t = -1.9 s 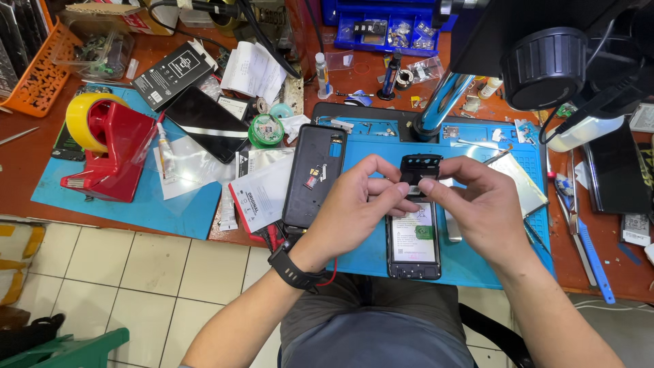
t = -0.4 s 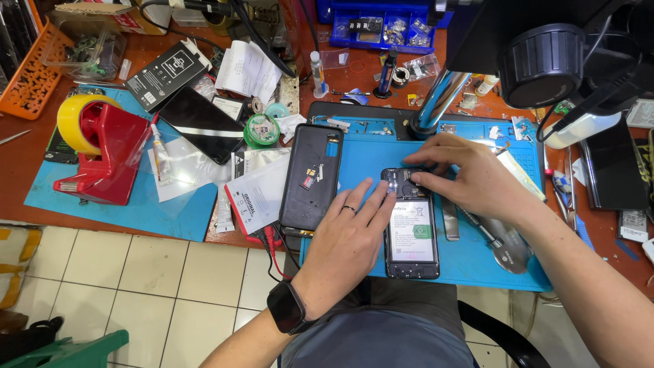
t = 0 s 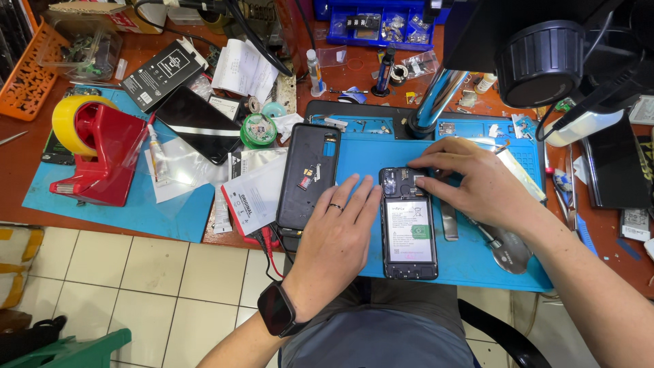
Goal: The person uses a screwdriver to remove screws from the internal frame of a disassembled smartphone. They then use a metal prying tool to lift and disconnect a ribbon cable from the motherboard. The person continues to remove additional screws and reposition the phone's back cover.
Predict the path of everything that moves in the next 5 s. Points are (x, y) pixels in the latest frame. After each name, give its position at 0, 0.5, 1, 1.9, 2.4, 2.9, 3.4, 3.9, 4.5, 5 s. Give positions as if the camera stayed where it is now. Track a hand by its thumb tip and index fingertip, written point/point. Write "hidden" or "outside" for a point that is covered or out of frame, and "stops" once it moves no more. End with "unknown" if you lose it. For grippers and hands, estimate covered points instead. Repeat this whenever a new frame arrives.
left hand: (361, 218)/(379, 190) (364, 222)/(380, 192) (360, 220)/(379, 189) (363, 222)/(378, 189) (356, 225)/(364, 189) (369, 230)/(391, 191) (367, 225)/(390, 193) (416, 225)/(416, 184) (437, 244)/(415, 187) (446, 249)/(424, 186)
right hand: (419, 179)/(412, 163) (413, 198)/(407, 164) (396, 197)/(389, 167) (410, 198)/(391, 171) (410, 199)/(394, 181) (411, 200)/(393, 182) (441, 187)/(417, 173) (458, 193)/(423, 181) (429, 182)/(434, 189) (428, 177)/(438, 188)

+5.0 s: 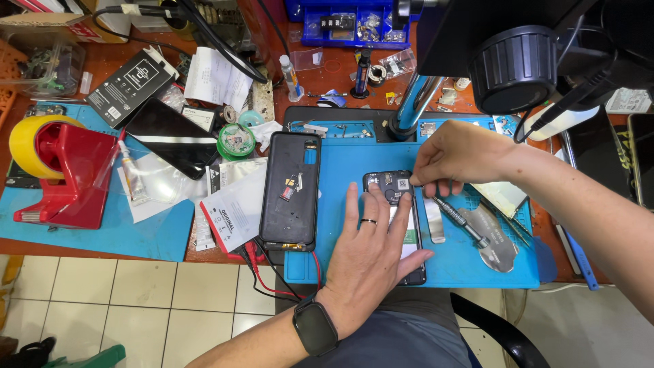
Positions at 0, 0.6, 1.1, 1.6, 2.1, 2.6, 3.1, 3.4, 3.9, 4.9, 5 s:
narrow metal pry strip: (434, 216) (434, 216) (434, 216) (434, 216) (434, 216) (434, 216) (434, 216) (438, 201) (448, 199) (448, 193) (446, 192)
wide curved metal pry card: (494, 243) (494, 243) (494, 243) (494, 243) (494, 243) (494, 243) hidden hidden hidden (488, 260) (488, 260)
right hand: (412, 180)/(422, 190) (404, 169)/(415, 176) (390, 170)/(411, 175) (378, 172)/(413, 173) (414, 169)/(408, 172) (413, 170)/(410, 163) (449, 214)/(468, 215) (455, 222)/(469, 220) (456, 229)/(448, 185) (478, 216)/(464, 189) (470, 214)/(470, 201)

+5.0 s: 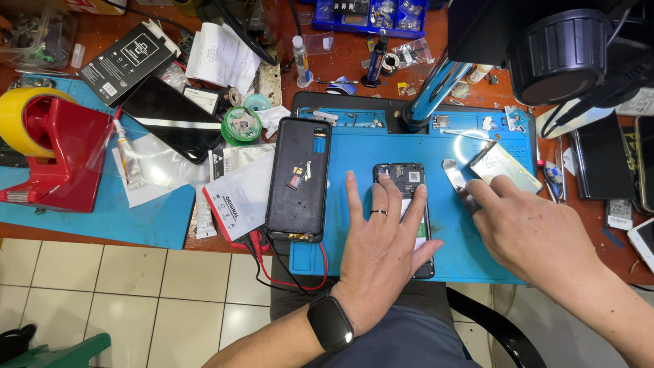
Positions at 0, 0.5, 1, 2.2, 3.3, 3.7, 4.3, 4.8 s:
precision screwdriver: hidden hidden hidden (308, 155) (514, 208) (482, 223) (474, 225) (477, 225)
left hand: (441, 243)/(421, 184) (442, 242)/(418, 184) (442, 243)/(419, 184) (442, 242)/(416, 190) (439, 237)/(415, 181) (433, 226)/(416, 178) (424, 224)/(417, 182) (421, 223)/(421, 183)
right hand: (481, 210)/(482, 197) (476, 197)/(483, 193) (496, 201)/(486, 195) (296, 155)/(307, 163) (527, 197)/(511, 200) (490, 212)/(477, 214) (481, 213)/(468, 218) (483, 213)/(470, 218)

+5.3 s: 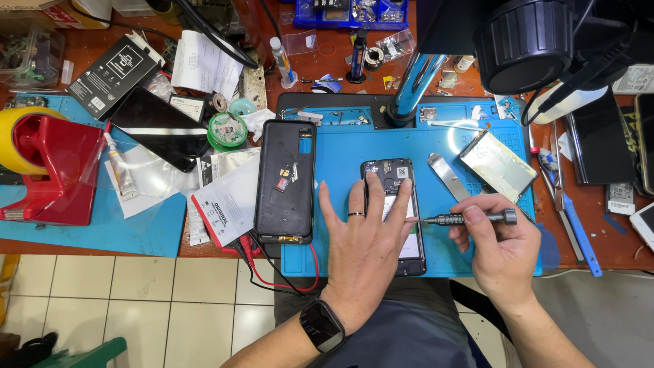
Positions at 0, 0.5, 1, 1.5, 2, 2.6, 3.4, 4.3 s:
precision screwdriver: (463, 219) (484, 213) (417, 151) (411, 154) (410, 153) (413, 149) (385, 155) hidden
right hand: (470, 207)/(458, 211) (495, 201)/(482, 204) (399, 148)/(402, 150) (393, 151)/(396, 151) (391, 151)/(394, 151) (394, 147)/(399, 147) (369, 168)/(375, 163) (352, 140)/(403, 145)

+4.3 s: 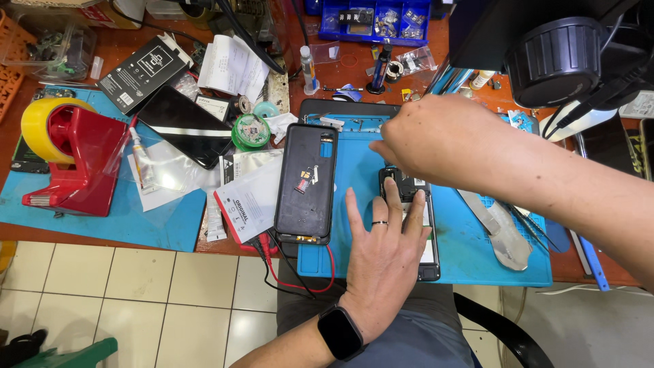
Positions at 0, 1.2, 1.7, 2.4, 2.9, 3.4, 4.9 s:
precision screwdriver: hidden (399, 150) hidden hidden hidden (463, 187) (461, 216)
left hand: (429, 228)/(422, 190) (429, 228)/(422, 189) (421, 221)/(409, 186) (420, 224)/(410, 187) (420, 223)/(408, 186) (418, 218)/(411, 193) (428, 228)/(410, 188)
right hand: (375, 146)/(423, 153) (401, 158)/(398, 141) (393, 157)/(409, 153) (380, 156)/(397, 134) (376, 149)/(399, 134) (480, 163)/(463, 179) (476, 198)/(460, 208)

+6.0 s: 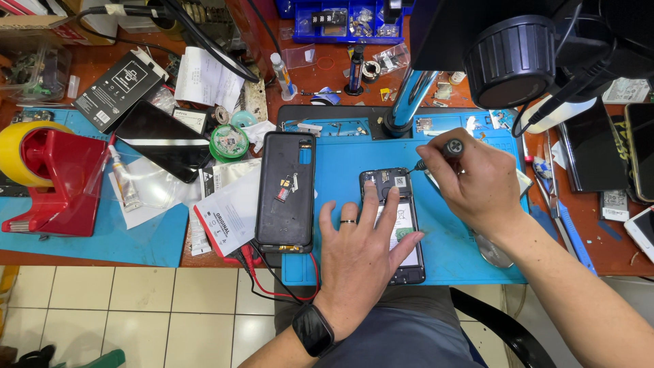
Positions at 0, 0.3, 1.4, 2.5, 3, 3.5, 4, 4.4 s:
precision screwdriver: (433, 158) (437, 156) (425, 156) (406, 163) (414, 155) (366, 151) (290, 198) (353, 183)
left hand: (424, 232)/(394, 189) (424, 233)/(393, 188) (423, 233)/(393, 190) (428, 294)/(407, 242) (421, 285)/(412, 242) (421, 283)/(412, 240) (410, 304)/(404, 273) (345, 261)/(321, 258)
right hand: (424, 148)/(435, 151) (428, 143)/(438, 146) (406, 155)/(417, 151) (399, 144)/(452, 152) (416, 165)/(417, 139) (357, 155)/(363, 160) (282, 197)/(284, 197) (355, 168)/(352, 176)

